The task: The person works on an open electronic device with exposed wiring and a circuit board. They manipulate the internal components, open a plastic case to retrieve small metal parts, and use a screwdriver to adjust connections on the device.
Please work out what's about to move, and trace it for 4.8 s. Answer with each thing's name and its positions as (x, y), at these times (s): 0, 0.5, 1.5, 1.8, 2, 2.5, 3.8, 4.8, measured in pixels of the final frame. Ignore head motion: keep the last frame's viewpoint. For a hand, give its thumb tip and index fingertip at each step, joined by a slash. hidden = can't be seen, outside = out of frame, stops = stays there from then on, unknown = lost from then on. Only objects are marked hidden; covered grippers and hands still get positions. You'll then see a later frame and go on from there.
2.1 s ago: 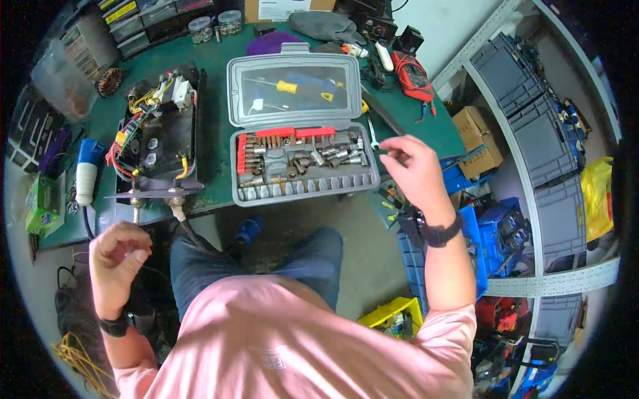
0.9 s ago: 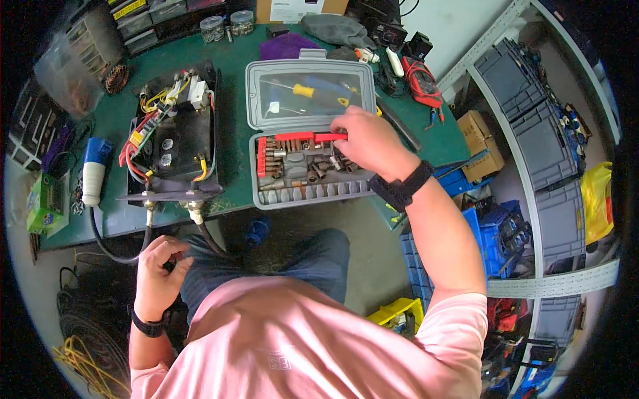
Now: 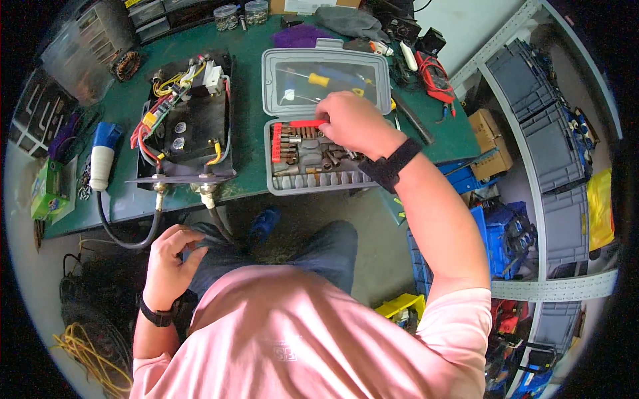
dark metal socket: hidden hidden hidden (331, 132) (312, 159) (282, 186) (225, 124) (227, 130)
left hand: (201, 252)/(197, 241) (200, 252)/(198, 239) (206, 256)/(200, 243) (216, 255)/(214, 241) (243, 227)/(242, 219) (273, 195)/(276, 205) (129, 199)/(125, 202) (170, 198)/(156, 180)
right hand: (325, 127)/(324, 119) (328, 122)/(324, 118) (319, 163)/(315, 158) (328, 143)/(322, 129) (309, 169)/(307, 152) (277, 199)/(272, 182) (230, 126)/(221, 121) (231, 133)/(229, 125)

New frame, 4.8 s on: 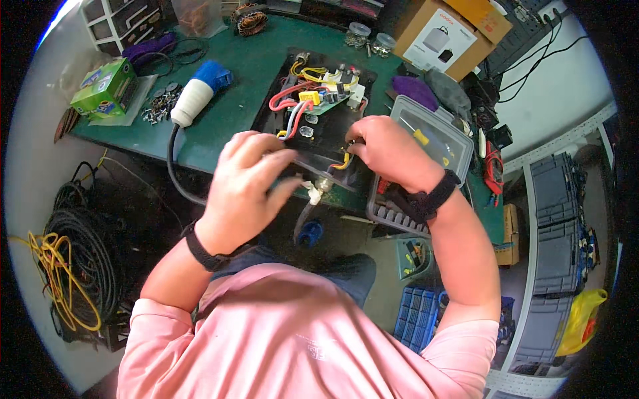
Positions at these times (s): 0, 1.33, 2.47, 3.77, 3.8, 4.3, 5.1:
dark metal socket: (349, 144) (353, 134) (354, 139) (328, 247) (328, 247) (328, 246) (326, 239)
shiny silver socket: hidden hidden hidden hidden hidden (412, 184) (442, 195)
left hand: (290, 179)/(291, 157) (319, 170)/(316, 161) (321, 182)/(323, 155) (330, 254)/(329, 241) (330, 254)/(329, 241) (327, 252)/(326, 240) (327, 248)/(326, 236)
right hand: (354, 149)/(352, 140) (351, 143)/(359, 135) (366, 145)/(372, 145) (397, 185)/(399, 181) (397, 185)/(399, 182) (412, 190)/(414, 183) (444, 199)/(440, 181)

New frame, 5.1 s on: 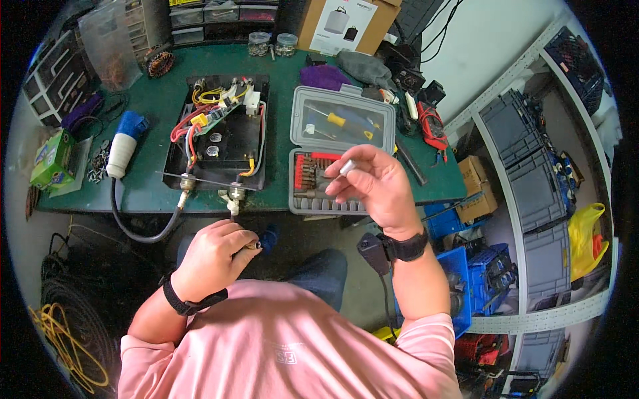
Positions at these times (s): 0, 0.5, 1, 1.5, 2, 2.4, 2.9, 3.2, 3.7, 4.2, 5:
dark metal socket: (254, 244) (246, 238) (235, 238) (225, 235) (225, 236) (240, 245) (230, 261) (224, 275) hidden hidden hidden
shiny silver socket: (347, 168) (360, 158) (257, 140) (256, 150) (255, 143) (233, 228) (236, 238) (232, 253) hidden hidden hidden
red bit holder strip with bits: (300, 172) (300, 172) (300, 172) (300, 172) (300, 172) (300, 172) (300, 172) (300, 171) (323, 158) (345, 191) (345, 191)
left hand: (257, 252)/(253, 241) (251, 245)/(246, 236) (240, 246)/(235, 236) (228, 242)/(222, 234) (230, 242)/(225, 231) (227, 228)/(241, 241) (234, 238)/(234, 259) (232, 264)/(238, 271) (227, 262)/(235, 263) (237, 258)/(239, 254) (234, 262)/(238, 258)
right hand: (351, 171)/(342, 155) (375, 153)/(359, 150) (259, 145)/(257, 137) (261, 148)/(255, 144) (261, 144)/(260, 143) (244, 255)/(248, 239) (312, 173)/(309, 152) (308, 179)/(303, 156) (334, 160)/(331, 150) (356, 185)/(352, 171) (313, 163)/(314, 165)

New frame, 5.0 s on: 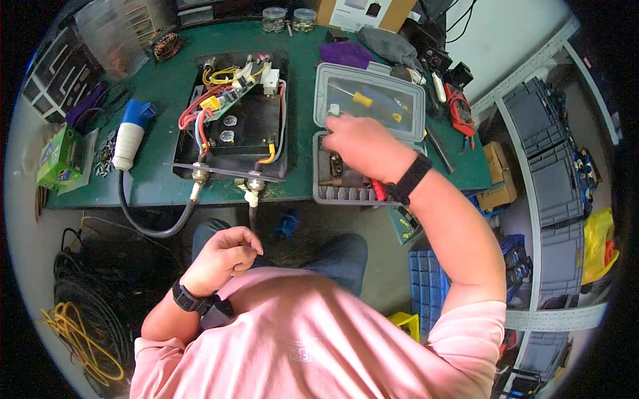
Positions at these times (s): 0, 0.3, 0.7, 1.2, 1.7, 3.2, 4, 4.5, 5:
long metal socket: hidden (349, 136) (337, 147) (274, 119) (276, 133) (276, 137) (333, 126) (249, 263) (249, 261)
left hand: (253, 255)/(257, 251) (253, 256)/(256, 251) (255, 251)/(258, 247) (241, 251)/(245, 249) (242, 249)/(246, 247) (243, 250)/(246, 249) (257, 236)/(260, 243) (246, 213)/(262, 241) (256, 233)/(260, 253)
right hand: (339, 147)/(340, 149) (342, 145)/(339, 141) (339, 153)/(333, 142) (280, 121)/(273, 114) (285, 132)/(280, 128) (283, 138)/(277, 133) (338, 101)/(327, 132) (246, 247)/(254, 240) (353, 168)/(348, 156)

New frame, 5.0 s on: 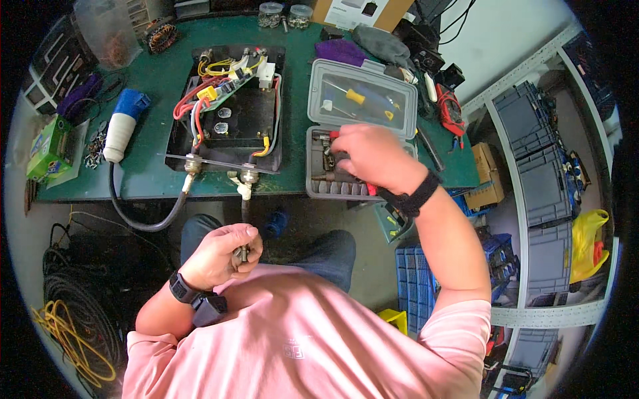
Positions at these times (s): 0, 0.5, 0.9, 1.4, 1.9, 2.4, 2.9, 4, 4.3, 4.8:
tarnished metal socket: (330, 162) (332, 160) (311, 192) (277, 247) hidden hidden hidden hidden hidden hidden
small steel socket: hidden hidden hidden hidden hidden hidden hidden (326, 147) (276, 117) (272, 129)
left hand: (248, 227)/(252, 248) (250, 226)/(248, 244) (249, 226)/(247, 244) (260, 211)/(278, 242) (274, 252)/(273, 250) (266, 252)/(269, 250) (266, 255)/(268, 252) (270, 248)/(272, 250) (265, 248)/(268, 249) (258, 247)/(260, 249)
right hand: (345, 163)/(340, 152) (338, 155)/(339, 157) (337, 157)/(337, 154) (291, 249)/(279, 243) (349, 151)/(347, 148) (330, 147)/(333, 148) (329, 148)/(330, 147) (327, 153)/(323, 142) (278, 122)/(273, 114) (278, 132)/(274, 128)

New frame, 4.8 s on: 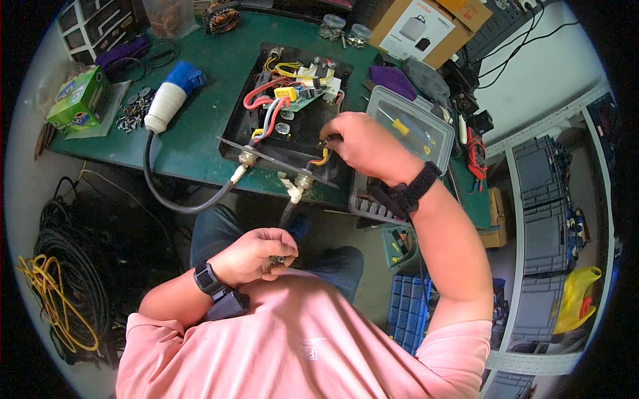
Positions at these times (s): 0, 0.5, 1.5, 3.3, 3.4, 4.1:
small steel socket: (326, 141) (282, 255) hidden hidden hidden hidden
left hand: (291, 249)/(292, 251) (282, 217)/(303, 241) (288, 223)/(294, 252) (283, 232)/(286, 249) stops
right hand: (332, 145)/(327, 139) (298, 256)/(293, 248) (376, 183)/(376, 183) (370, 173)/(376, 174) (369, 174)/(375, 174) (423, 146)/(416, 144)

